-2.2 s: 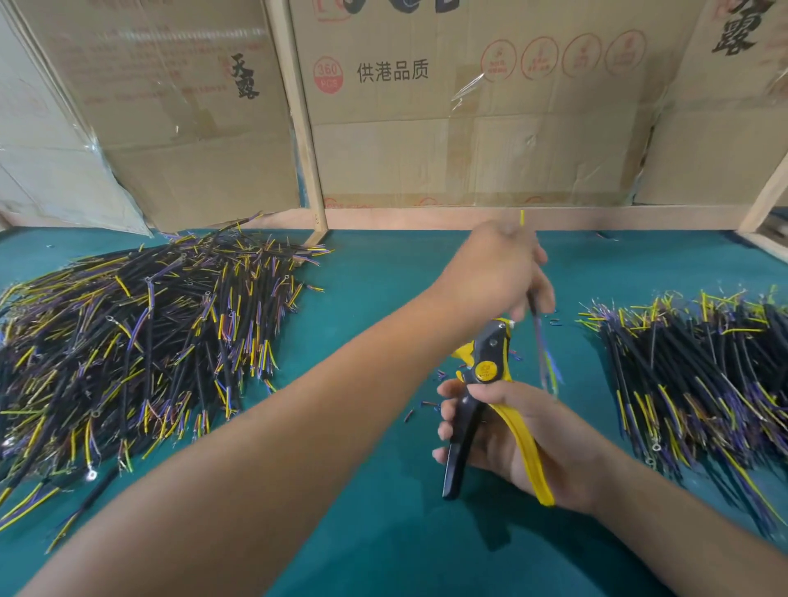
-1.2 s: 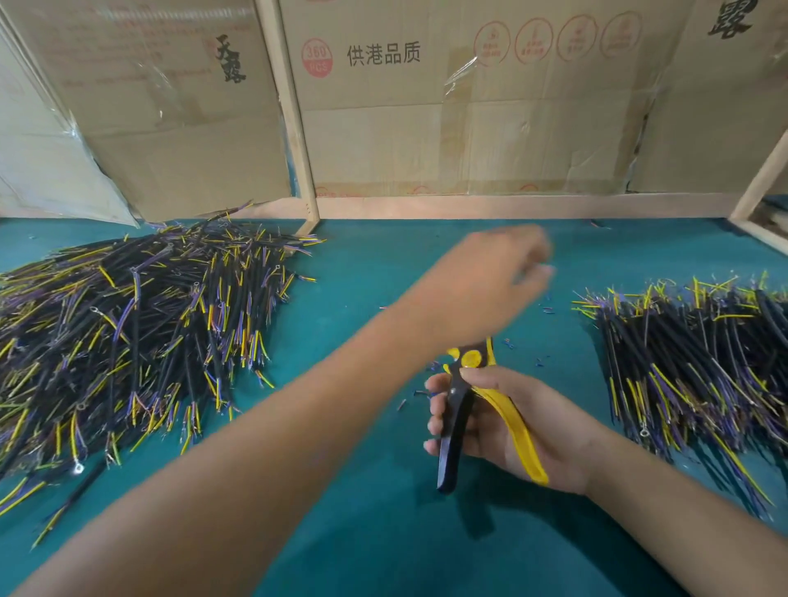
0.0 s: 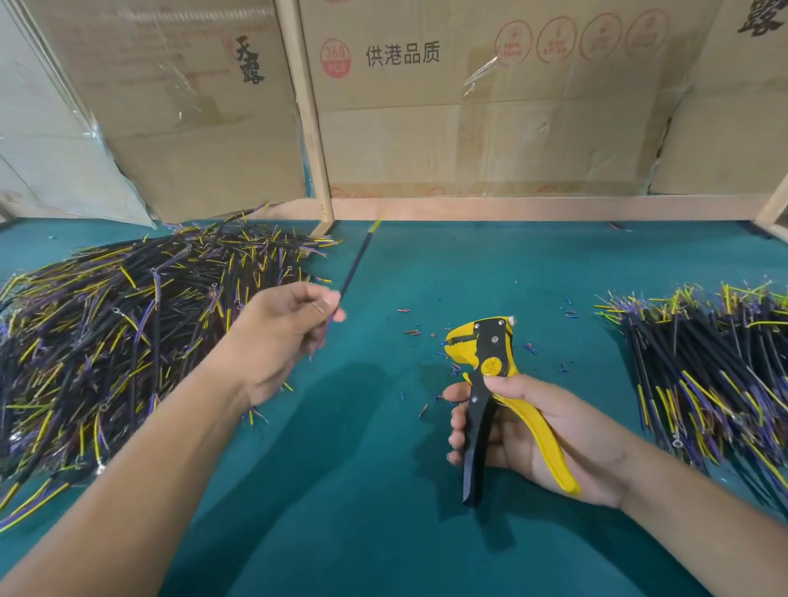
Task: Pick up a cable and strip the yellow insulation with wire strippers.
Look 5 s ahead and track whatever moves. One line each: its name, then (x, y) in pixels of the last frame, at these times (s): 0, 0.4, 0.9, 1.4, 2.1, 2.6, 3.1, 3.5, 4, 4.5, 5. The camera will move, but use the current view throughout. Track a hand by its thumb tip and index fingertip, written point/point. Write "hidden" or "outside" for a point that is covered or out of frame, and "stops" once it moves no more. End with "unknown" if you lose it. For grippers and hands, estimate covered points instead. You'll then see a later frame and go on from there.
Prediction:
black cable with yellow and purple wires: (343, 289) (387, 299) (396, 310) (402, 308) (378, 321) (369, 370) (369, 375) (369, 371) (375, 375) (376, 377) (377, 369)
left hand: (334, 295)/(339, 307) (384, 315)/(389, 305) (401, 320)/(398, 313) (408, 333)/(402, 322) (419, 325)/(412, 341) (397, 303)/(409, 337) (403, 319)/(393, 324) (411, 329)/(397, 330) (417, 343)/(407, 341) (416, 325)/(405, 338) (412, 331)/(397, 342)

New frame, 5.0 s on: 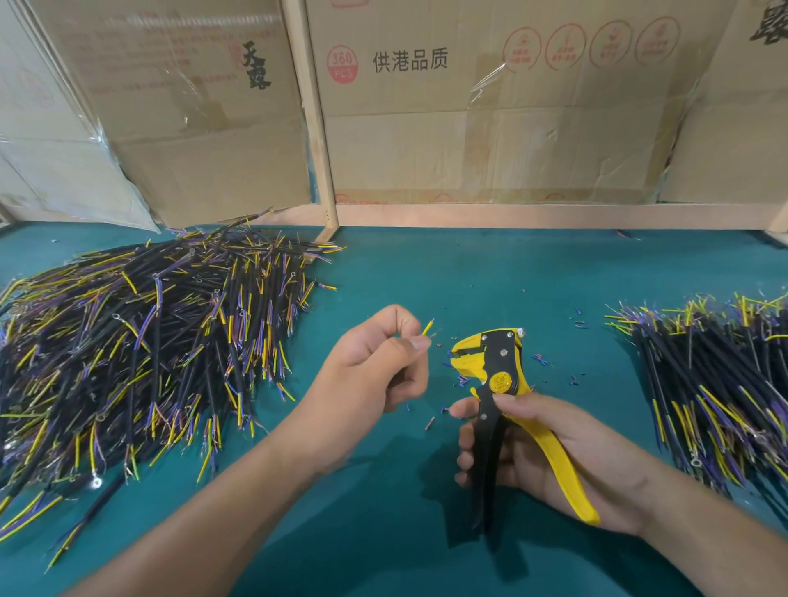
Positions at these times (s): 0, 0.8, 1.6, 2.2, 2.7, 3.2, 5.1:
yellow and black wire stripper: (499, 396) (512, 418) (510, 446) (527, 433) (526, 419) (524, 406) hidden
black cable with yellow and purple wires: (384, 382) (381, 370) (393, 383) (403, 378) (397, 349) (408, 359) (532, 324)
left hand: (421, 342)/(406, 354) (408, 345)/(405, 350) (416, 370)/(415, 357) (412, 368)/(423, 360) (409, 336)/(417, 336) (428, 344)/(434, 350) (537, 267)/(539, 271)
right hand: (485, 405)/(442, 421) (485, 451)/(445, 431) (472, 466)/(442, 473) (475, 442)/(504, 484) unknown

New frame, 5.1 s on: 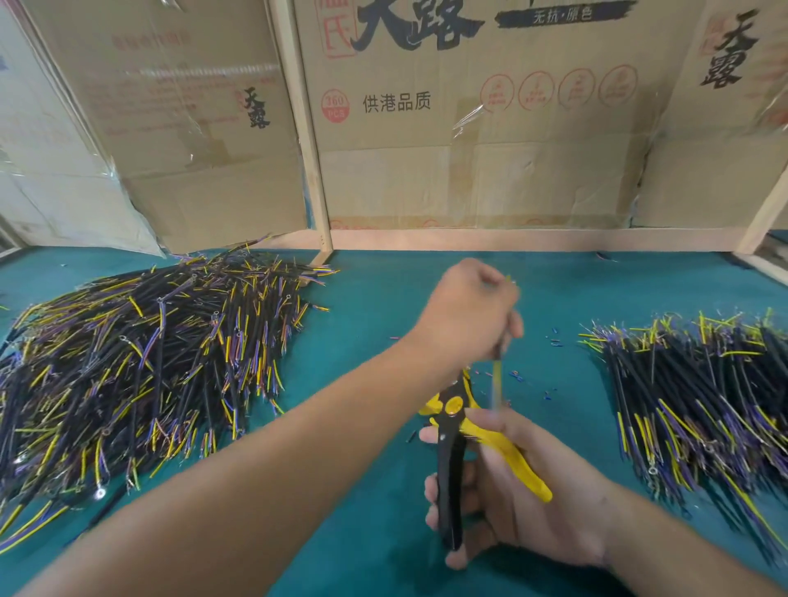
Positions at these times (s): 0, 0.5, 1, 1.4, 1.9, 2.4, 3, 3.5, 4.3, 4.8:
black cable with ring terminal: hidden hidden hidden hidden hidden (247, 339) (364, 368) (369, 373) (357, 341) (316, 353)

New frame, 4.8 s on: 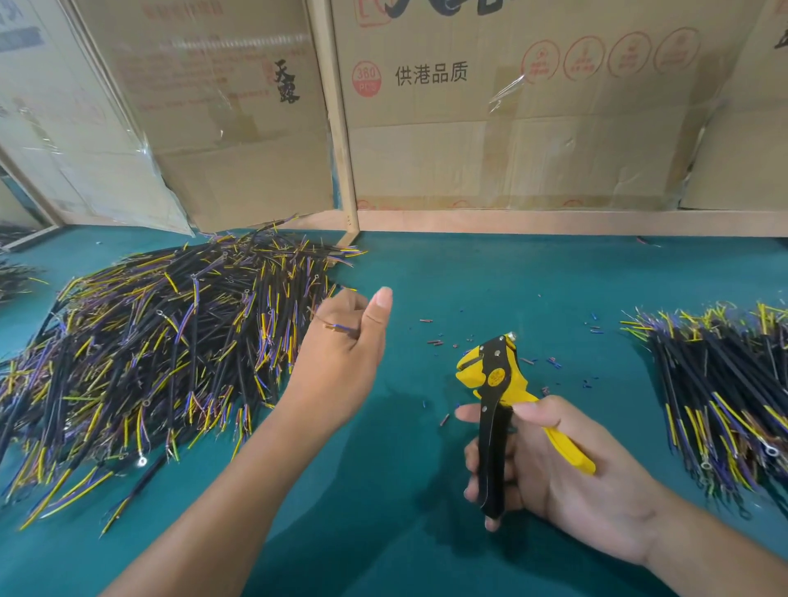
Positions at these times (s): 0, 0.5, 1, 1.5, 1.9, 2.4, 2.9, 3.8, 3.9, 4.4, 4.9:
yellow and black wire stripper: (496, 391) (495, 393) (495, 393) (518, 375) (531, 399) (539, 417) (545, 420) (587, 377) (577, 376) (561, 392) (530, 422)
black cable with ring terminal: (352, 331) (386, 355) (383, 366) (391, 350) (395, 341) (429, 352) (428, 355) (407, 342) (406, 341) (404, 342) (418, 349)
left hand: (379, 286)/(364, 350) (399, 303)/(420, 305) (405, 314)/(421, 315) (412, 312)/(431, 318) (415, 312)/(434, 308) (450, 335)/(465, 331) (448, 335)/(465, 330) (430, 327)/(439, 305) (432, 324)/(444, 307) (423, 324)/(442, 322) (437, 334)/(457, 329)
right hand: (512, 425)/(446, 420) (511, 419)/(448, 422) (514, 427)/(447, 425) (526, 361)/(454, 385) (491, 438)/(467, 407) (488, 446)/(472, 440) (496, 444)/(491, 450) (519, 384)/(542, 409) (530, 377)/(523, 387) (506, 409)/(497, 403) (490, 447)/(470, 443)

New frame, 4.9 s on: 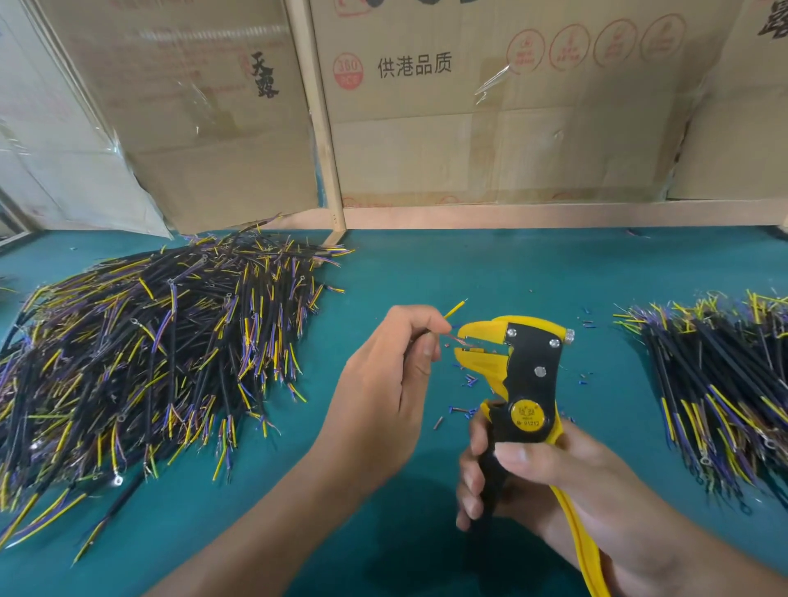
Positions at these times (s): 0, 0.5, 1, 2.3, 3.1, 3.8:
yellow and black wire stripper: (527, 427) (533, 427) (530, 429) (538, 442) (525, 439) (532, 440)
black cable with ring terminal: (408, 352) (416, 358) (419, 359) (423, 371) (412, 373) (412, 368)
left hand: (427, 336)/(448, 329) (436, 346)/(452, 332) (442, 349)/(457, 340) (450, 337)/(450, 379) (434, 337)/(432, 358) (439, 337)/(434, 351)
right hand: (486, 457)/(465, 450) (488, 453)/(477, 453) (489, 457)/(478, 457) (488, 457)/(511, 480) (491, 463)/(477, 469) (495, 470)/(504, 483)

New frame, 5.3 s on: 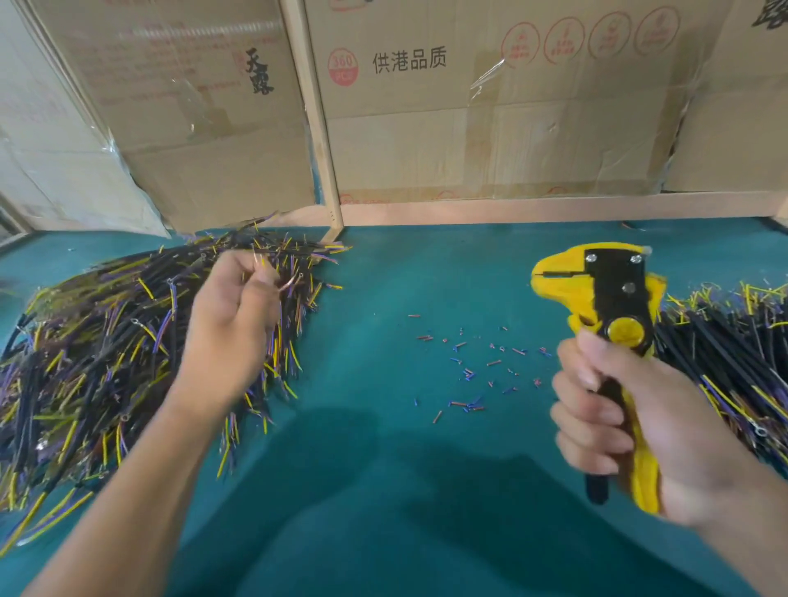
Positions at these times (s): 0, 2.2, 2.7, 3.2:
yellow and black wire stripper: (622, 347) hidden (520, 437) (529, 434)
black cable with ring terminal: (252, 302) hidden (403, 375) (407, 372)

